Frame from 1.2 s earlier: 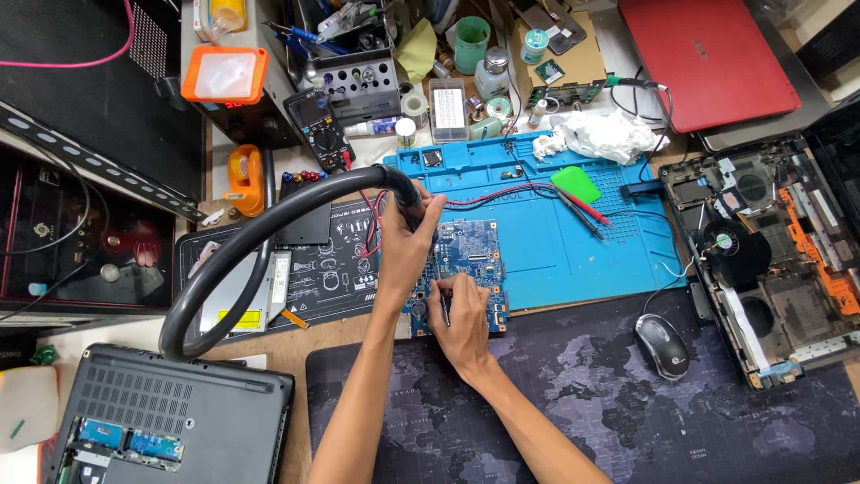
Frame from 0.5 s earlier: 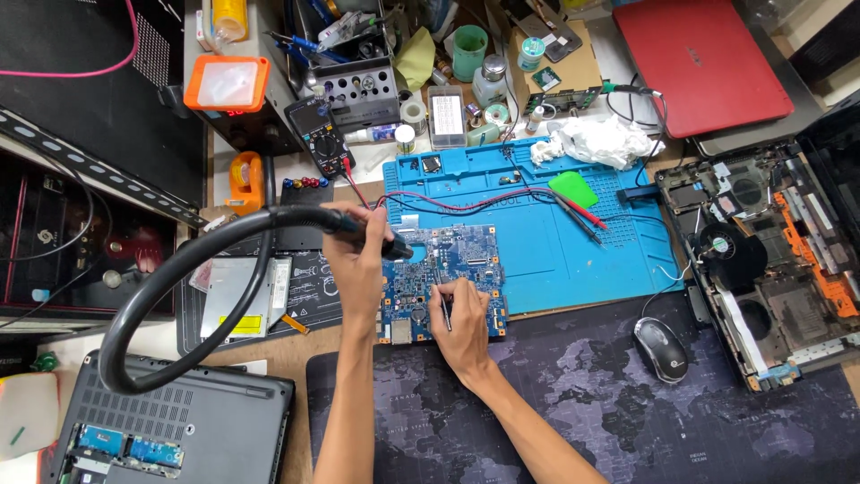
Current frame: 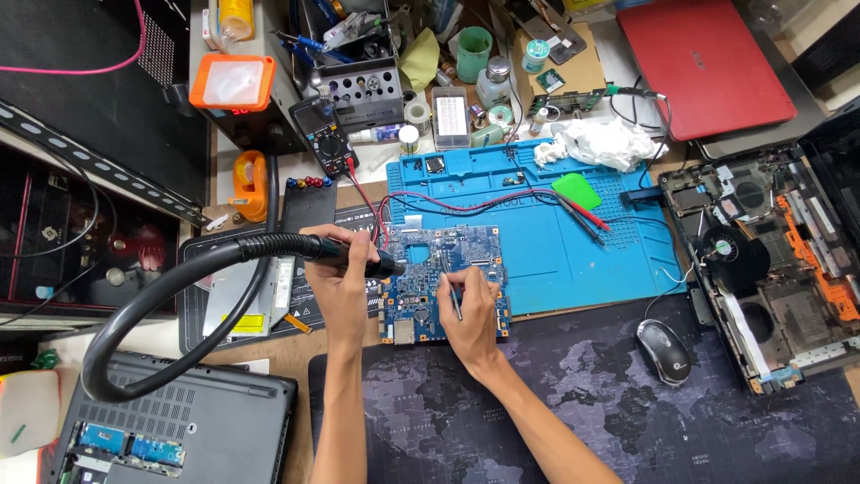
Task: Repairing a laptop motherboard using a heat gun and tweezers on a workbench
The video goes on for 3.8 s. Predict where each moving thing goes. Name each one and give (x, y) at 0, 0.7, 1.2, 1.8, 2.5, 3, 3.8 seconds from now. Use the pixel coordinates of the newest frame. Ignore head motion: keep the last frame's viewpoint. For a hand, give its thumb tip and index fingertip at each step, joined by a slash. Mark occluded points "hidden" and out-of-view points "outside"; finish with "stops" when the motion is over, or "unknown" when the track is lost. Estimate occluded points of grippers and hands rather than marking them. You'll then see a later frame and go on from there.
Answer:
black heat gun with hose: (343, 254) (332, 261) (330, 264) (328, 265) (354, 268) (416, 242) (489, 241)
metal tweezers: (453, 296) (482, 250) (462, 220) (456, 214) (545, 208) (550, 261) (550, 261)
left hand: (365, 231)/(349, 238) (350, 234)/(332, 244) (347, 236)/(329, 246) (341, 238)/(323, 248) (362, 245)/(357, 252) (392, 253)/(413, 231) (483, 350)/(469, 303)
right hand: (442, 278)/(448, 285) (472, 235)/(475, 239) (454, 213)/(458, 218) (449, 209)/(454, 211) (532, 209)/(525, 227) (496, 274)/(495, 279) (482, 259)/(463, 247)

